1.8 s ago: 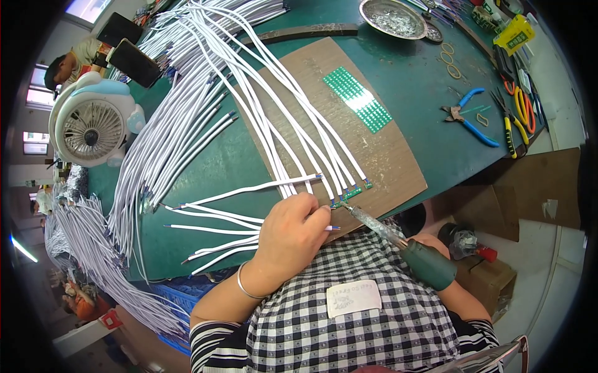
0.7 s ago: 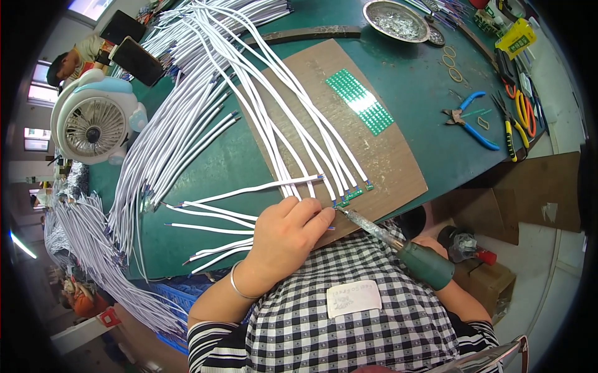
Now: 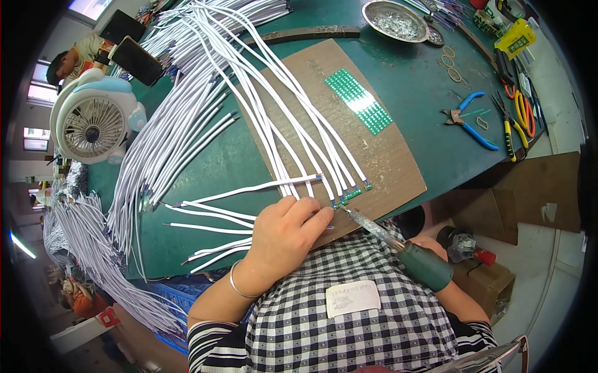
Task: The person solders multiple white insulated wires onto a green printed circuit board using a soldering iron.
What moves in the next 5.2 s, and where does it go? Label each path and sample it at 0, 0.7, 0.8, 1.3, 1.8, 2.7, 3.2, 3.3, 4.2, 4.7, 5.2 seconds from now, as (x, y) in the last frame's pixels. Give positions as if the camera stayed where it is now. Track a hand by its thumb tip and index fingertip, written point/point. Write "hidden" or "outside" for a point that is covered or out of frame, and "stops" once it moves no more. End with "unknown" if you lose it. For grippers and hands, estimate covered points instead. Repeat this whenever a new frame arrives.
green soldering iron: (409, 254) (420, 243) (420, 244) (422, 243) (420, 246) (412, 250) (410, 251) (410, 251) (421, 247) (423, 241) (422, 247)
short white wire: (250, 188) (223, 198) (228, 195) (252, 197) (257, 205) (260, 207) (262, 205) (262, 205) (263, 204) (262, 197) hidden
left hand: (317, 225)/(327, 213) (299, 190)/(300, 179) (303, 187)/(304, 177) (326, 216)/(334, 204) (328, 222)/(341, 209) (325, 227)/(335, 210) (325, 226)/(335, 210) (331, 227)/(334, 210) (330, 223)/(333, 213) (324, 225)/(336, 214) (335, 216)/(342, 204)
right hand: (399, 265)/(405, 248) (407, 249)/(409, 246) (407, 249)/(409, 249) (409, 254)/(409, 244) (406, 257)/(409, 244) (399, 264)/(411, 246) (397, 264)/(408, 245) (397, 265)/(408, 246) (405, 257)/(414, 239) (409, 253)/(413, 235) (409, 258)/(414, 245)

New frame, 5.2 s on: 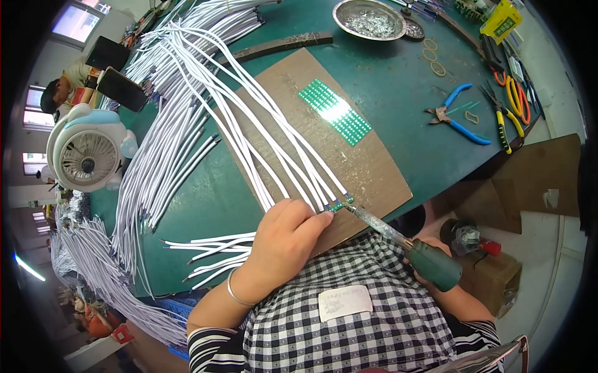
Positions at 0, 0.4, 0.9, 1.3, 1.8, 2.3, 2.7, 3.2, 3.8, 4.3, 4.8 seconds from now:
green soldering iron: (416, 251) (421, 250) (416, 253) (414, 253) (414, 254) (422, 248) (420, 248) (425, 240) (421, 239) (420, 245) (420, 251)
short white wire: (180, 178) (180, 178) (180, 178) (180, 178) (180, 178) (180, 178) (180, 178) (180, 178) (176, 186) (243, 231) (255, 230)
left hand: (319, 230)/(326, 218) (310, 232)/(318, 224) (316, 228)/(321, 221) (318, 227)/(321, 222) (319, 228)/(322, 222) (317, 228)/(322, 222) (318, 227)/(321, 221) (306, 215)/(308, 207) (216, 154)/(216, 144) (307, 237)/(323, 226) (321, 231)/(330, 220)
right hand: (403, 262)/(407, 250) (405, 263)/(408, 252) (407, 270)/(407, 254) (407, 275)/(409, 251) (403, 267)/(408, 252) (406, 264)/(409, 249) (405, 260)/(406, 250) (412, 250)/(410, 241) (411, 248)/(409, 244) (408, 262)/(408, 249) (409, 267)/(411, 254)

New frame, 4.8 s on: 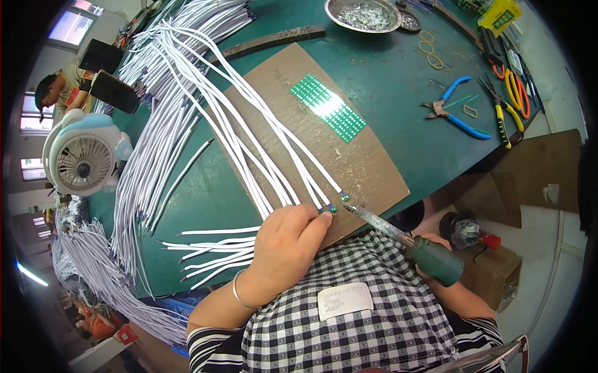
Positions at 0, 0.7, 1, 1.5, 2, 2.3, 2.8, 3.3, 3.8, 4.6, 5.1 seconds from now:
green soldering iron: (419, 247) (412, 250) (410, 248) (408, 250) (409, 249) (421, 240) (428, 233) (433, 230) (437, 229) (417, 245) (412, 244)
short white wire: (176, 182) (176, 182) (176, 182) (176, 182) (176, 182) (176, 182) (176, 182) (171, 189) (244, 219) (254, 217) (254, 218)
left hand: (317, 229)/(326, 218) (317, 231)/(327, 218) (317, 231)/(327, 219) (319, 233)/(327, 219) (320, 231)/(327, 219) (319, 231)/(325, 219) (234, 164)/(231, 158) (203, 147)/(200, 141) (324, 212)/(332, 204) (326, 215)/(333, 205) (327, 217)/(333, 207)
right hand: (407, 263)/(409, 250) (401, 266)/(405, 251) (399, 262)/(403, 249) (399, 256)/(407, 244) (399, 258)/(409, 241) (406, 252)/(414, 232) (419, 245)/(415, 235) (418, 245)/(414, 233) (421, 246)/(416, 239) (401, 261)/(406, 248) (399, 260)/(403, 246)

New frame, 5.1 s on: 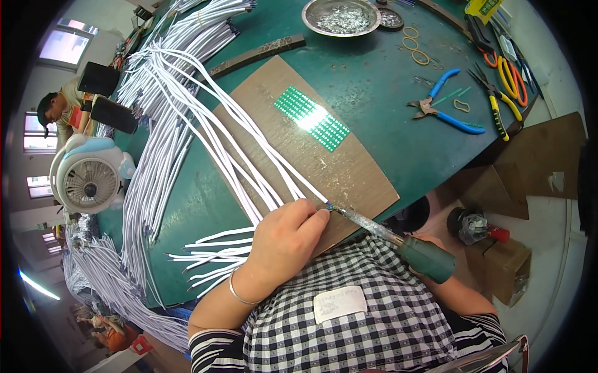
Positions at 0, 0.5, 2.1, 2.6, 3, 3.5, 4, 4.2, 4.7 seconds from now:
green soldering iron: (408, 247) (406, 250) (447, 63) (418, 28) (411, 33) stops
bunch of long white wires with small circuit boards: (235, 152) (235, 152) (242, 157) (252, 155) (250, 149) (225, 139) (167, 91) (76, 118) (225, 162)
left hand: (318, 225)/(323, 216) (319, 227)/(324, 215) (298, 235)/(298, 216) (267, 261)/(256, 230) (259, 255)/(254, 241) (220, 257)/(205, 246) (161, 263)/(144, 247) (67, 279)/(81, 268) (296, 240)/(308, 212)
right hand: (398, 263)/(401, 249) (395, 260)/(401, 246) (469, 55)/(448, 45) (431, 28)/(420, 47) (445, 99)/(438, 85) (331, 127)/(311, 112) (130, 27)/(105, 88) unknown

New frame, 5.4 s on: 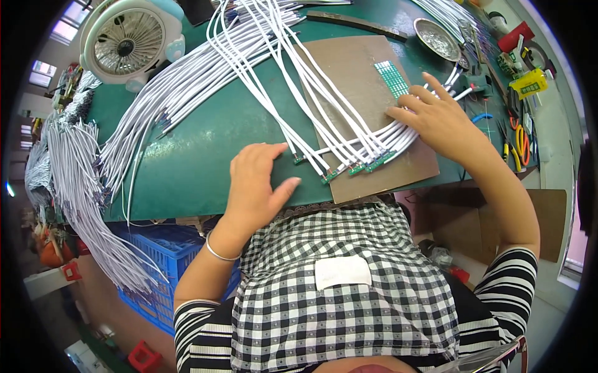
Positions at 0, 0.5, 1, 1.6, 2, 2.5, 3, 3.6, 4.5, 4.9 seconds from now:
bunch of long white wires with small circuit boards: (308, 98) (298, 88) (303, 86) (306, 67) stops
bundle of short white wires: outside outside outside outside outside outside (297, 5) outside (207, 136) (207, 138)
left hand: (287, 177)/(282, 146) (295, 172)/(296, 156) (316, 195)/(322, 186) (250, 127)/(246, 112) (220, 105)/(204, 89) (201, 107)/(199, 97) (204, 111)/(202, 100) (206, 111)/(203, 99) (207, 161)/(181, 121) (207, 161)/(191, 135)
right hand: (415, 122)/(400, 116) (342, 181)/(340, 164) (352, 174)/(350, 159) (471, 140)/(482, 122) (497, 138)/(496, 128) (495, 117)/(493, 105) (316, 7)/outside outside (226, 130)/(204, 124) (218, 122)/(211, 123)

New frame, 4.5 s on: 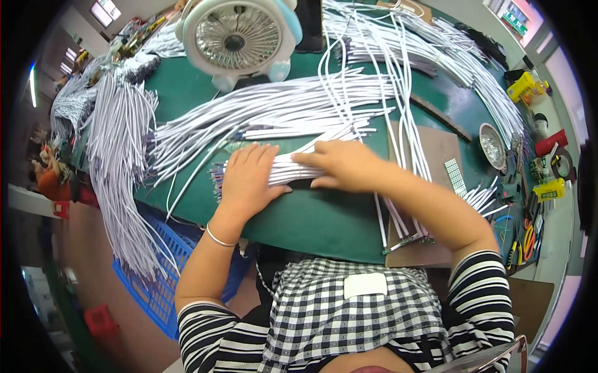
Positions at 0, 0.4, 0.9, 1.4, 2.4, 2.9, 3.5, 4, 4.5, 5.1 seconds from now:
green soldering iron: (510, 186) (510, 186) (510, 186) (510, 186) (510, 186) (510, 186) (510, 186) (510, 186) (510, 186) (494, 177)
bundle of short white wires: (292, 168) (291, 169) (295, 177) (311, 161) (296, 156) (293, 163) (329, 125) (333, 130) (336, 132) (354, 149)
left hand: (283, 190)/(274, 144) (283, 190)/(277, 160) (289, 197)/(282, 163) (284, 179)/(286, 150) (264, 170)/(269, 147) (268, 167)/(270, 146) (306, 146)/(306, 109) (305, 150)/(307, 116) (302, 143)/(309, 118) (372, 253)/(388, 245)
right hand: (317, 173)/(297, 159) (314, 164)/(308, 162) (308, 184)/(306, 172) (394, 166)/(400, 155) (443, 192)/(440, 185) (345, 113)/(346, 112) (392, 131)/(371, 115) (518, 209)/(520, 202) (503, 205)/(497, 196) (500, 166)/(499, 172)

